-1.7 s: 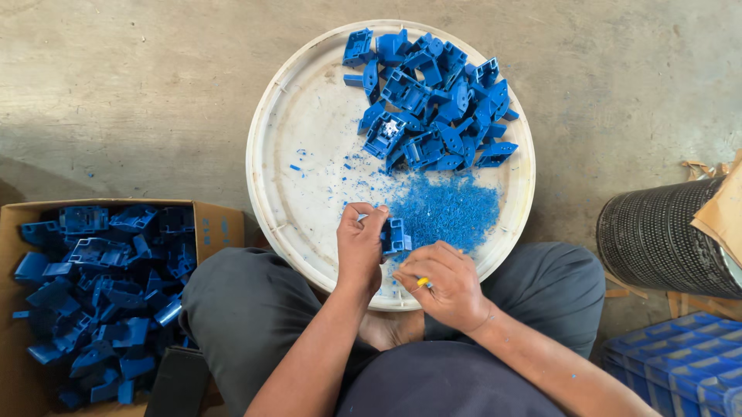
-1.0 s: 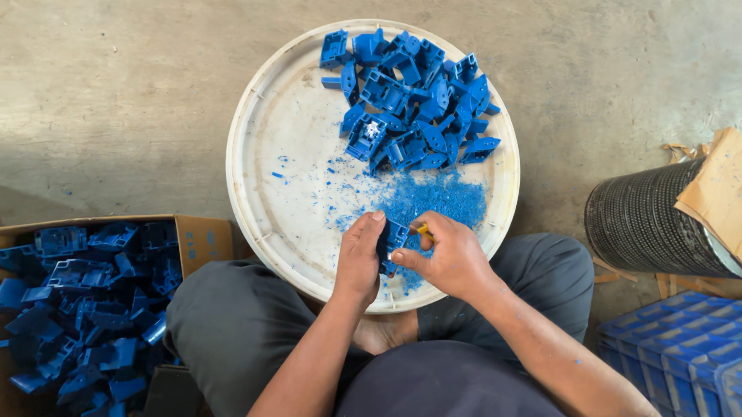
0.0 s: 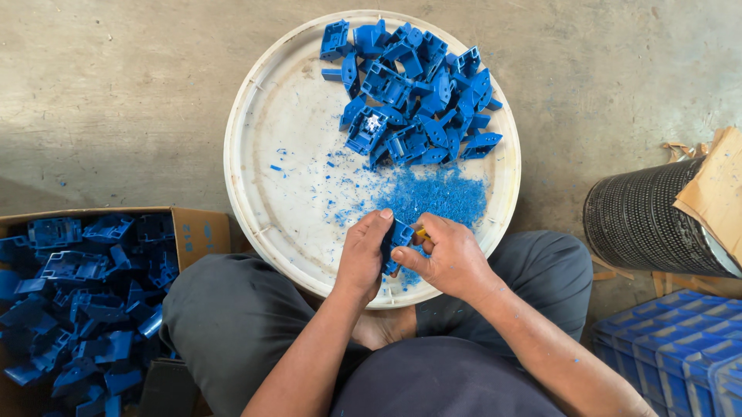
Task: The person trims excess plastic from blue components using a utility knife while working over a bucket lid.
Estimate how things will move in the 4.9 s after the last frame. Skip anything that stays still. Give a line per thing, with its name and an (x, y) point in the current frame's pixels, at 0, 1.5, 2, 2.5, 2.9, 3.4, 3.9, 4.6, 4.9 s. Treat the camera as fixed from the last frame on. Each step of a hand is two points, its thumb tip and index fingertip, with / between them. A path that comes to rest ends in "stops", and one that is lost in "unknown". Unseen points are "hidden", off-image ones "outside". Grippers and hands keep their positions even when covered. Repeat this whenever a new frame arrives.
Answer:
yellow utility knife: (423, 235) (419, 245) (413, 253) (414, 237) (413, 240) (410, 240) (419, 244) stops
left hand: (385, 213)/(393, 232) (391, 215)/(392, 238) (370, 209)/(379, 231) (376, 211)/(384, 231) (379, 212)/(382, 235) (378, 211)/(380, 234) (365, 205)/(375, 228) (388, 228)/(387, 227) (388, 232)/(386, 229)
right hand: (392, 257)/(422, 241) (391, 258)/(423, 251) (390, 266)/(409, 259) (386, 255)/(416, 239) (387, 255)/(418, 247) (387, 250)/(415, 250) (395, 256)/(410, 244) (391, 255)/(416, 244) (389, 254)/(419, 249)

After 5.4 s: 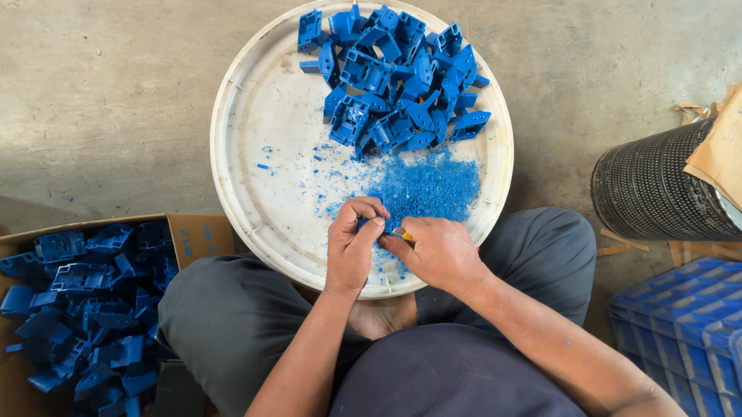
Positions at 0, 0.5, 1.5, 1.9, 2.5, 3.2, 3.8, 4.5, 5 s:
yellow utility knife: (408, 236) (413, 228) (405, 234) (401, 243) (402, 243) (403, 236) (401, 240) (399, 246) (401, 250)
left hand: (379, 225)/(375, 222) (375, 206)/(382, 221) (381, 207)/(382, 225) (377, 205)/(380, 224) (376, 204)/(376, 224) (375, 205)/(376, 224) (374, 202)/(375, 221) (369, 200)/(369, 222) (361, 198)/(362, 221)
right hand: (382, 243)/(410, 244) (381, 273)/(404, 228) (374, 276)/(404, 235) (373, 271)/(402, 245) (372, 269)/(404, 246) (374, 269)/(404, 238) (370, 268)/(403, 243) (371, 264)/(408, 250) (373, 260)/(409, 259)

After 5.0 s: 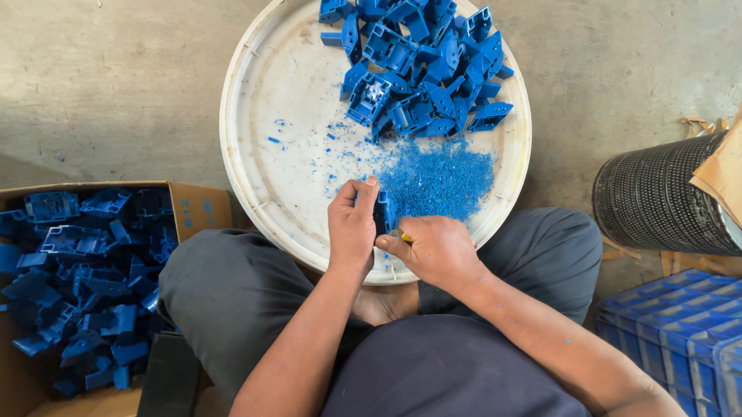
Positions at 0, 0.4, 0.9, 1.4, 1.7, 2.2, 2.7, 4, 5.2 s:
yellow utility knife: (407, 237) (414, 221) (413, 229) (413, 201) (399, 198) (408, 241) (416, 222) (411, 223) (430, 224)
left hand: (372, 181)/(371, 204) (356, 185)/(366, 193) (358, 187)/(368, 196) (377, 180)/(380, 194) (383, 186)/(383, 199) (380, 181)/(379, 195) (372, 180)/(372, 196) (374, 179)/(375, 199) (393, 185)/(383, 206)
right hand: (378, 245)/(413, 248) (384, 236)/(416, 231) (385, 228)/(410, 238) (422, 197)/(428, 200) (406, 195)/(419, 199) (403, 242)/(414, 241) (385, 246)/(405, 221) (384, 246)/(406, 221) (385, 256)/(416, 237)

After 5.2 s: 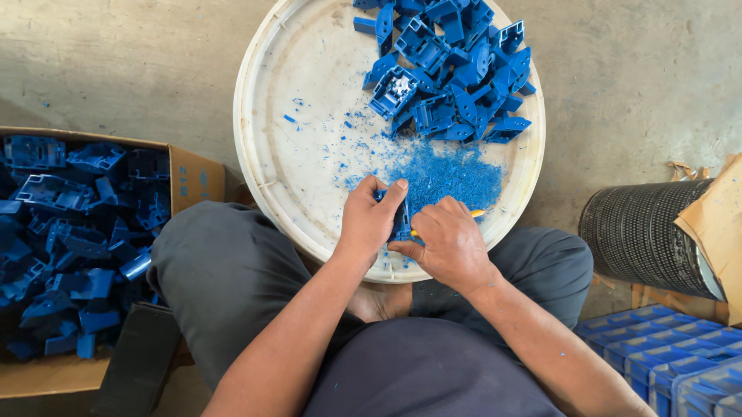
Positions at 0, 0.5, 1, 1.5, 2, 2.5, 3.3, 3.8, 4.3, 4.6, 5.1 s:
blue plastic component: (400, 220) (401, 218) (404, 212) (391, 208) (392, 198) (371, 183) (373, 186) (369, 185) (367, 182) (372, 181) (375, 181)
yellow utility knife: (438, 226) (434, 228) (431, 224) (422, 248) (416, 270) (394, 223) (408, 225) (401, 215) (407, 214) (392, 205) (392, 211)
left hand: (405, 183)/(390, 203) (401, 180)/(394, 197) (400, 188)/(394, 203) (380, 176)/(385, 184) (394, 174)/(386, 175) (369, 160)/(366, 159) (369, 162)/(367, 161) (364, 161)/(361, 163) (361, 156)/(358, 159) (366, 156)/(359, 164) (367, 155)/(361, 163)
right hand: (388, 252)/(422, 238) (385, 253)/(422, 237) (408, 231)/(423, 216) (405, 219)/(399, 224) (415, 267)/(392, 249) (400, 237)/(383, 213) (412, 245)/(402, 210) (406, 238)/(400, 203) (411, 238)/(411, 201) (399, 234)/(398, 199) (396, 239)/(400, 200)

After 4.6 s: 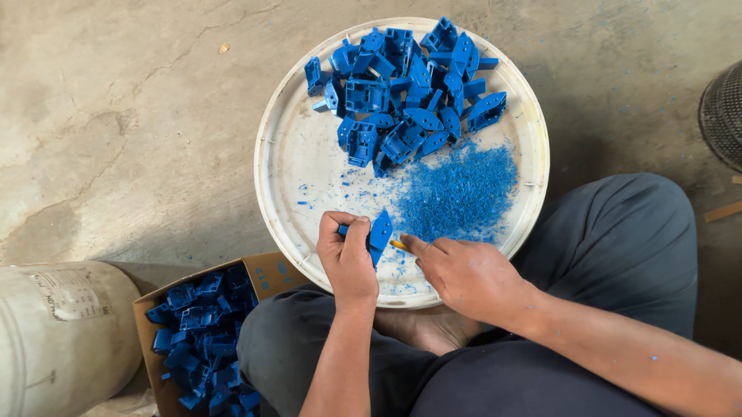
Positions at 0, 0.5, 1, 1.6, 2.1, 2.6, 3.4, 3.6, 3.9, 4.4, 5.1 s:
blue plastic component: (377, 235) (377, 235) (374, 239) (368, 240) (378, 244) (374, 251) (378, 241) (351, 232) (371, 231) (398, 245) (391, 264)
yellow utility knife: (402, 246) (401, 252) (412, 254) (411, 247) (407, 262) (405, 265) (403, 260) (425, 238) (431, 233) (427, 216) (419, 270)
left hand: (362, 220)/(358, 229) (361, 219)/(357, 228) (361, 222)/(355, 229) (358, 215)/(359, 226) (368, 226)/(362, 234) (365, 232)/(357, 241) (361, 224)/(359, 231) (343, 225)/(339, 226) (360, 212)/(353, 210) (419, 274)/(407, 230) (408, 298)/(410, 251)
right hand: (422, 267)/(406, 238) (416, 274)/(405, 240) (422, 270)/(410, 243) (423, 264)/(414, 253) (417, 273)/(413, 264) (414, 276)/(408, 267) (412, 277)/(403, 259) (433, 254)/(428, 234) (433, 249)/(429, 233) (424, 240)/(418, 229) (427, 281)/(426, 264)

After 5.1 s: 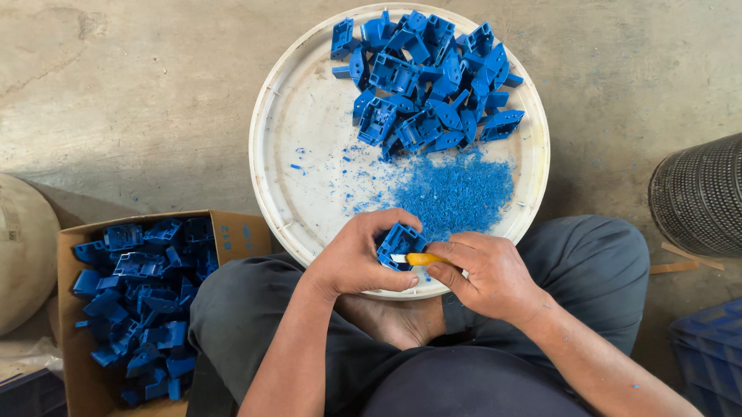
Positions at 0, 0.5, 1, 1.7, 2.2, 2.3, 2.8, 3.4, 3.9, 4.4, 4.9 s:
yellow utility knife: (422, 258) (420, 252) (423, 244) (429, 244) (428, 245) (429, 246) (427, 245) (425, 247) (429, 239) stops
left hand: (411, 283)/(418, 237) (422, 274)/(417, 231) (431, 261)/(415, 224) (425, 262)/(413, 221) (425, 265)/(414, 224) (425, 265)/(414, 224) (424, 268)/(414, 225) (419, 262)/(411, 224) (417, 253)/(409, 215) (415, 256)/(417, 221) (413, 257)/(413, 223)
right hand: (429, 270)/(428, 254) (429, 262)/(428, 242) (433, 256)/(431, 233) (437, 255)/(434, 240) (433, 255)/(430, 240) (434, 255)/(431, 240) (432, 257)/(431, 241) (430, 257)/(431, 240) (437, 246)/(432, 245) (437, 248)/(437, 242) (431, 249)/(428, 238)

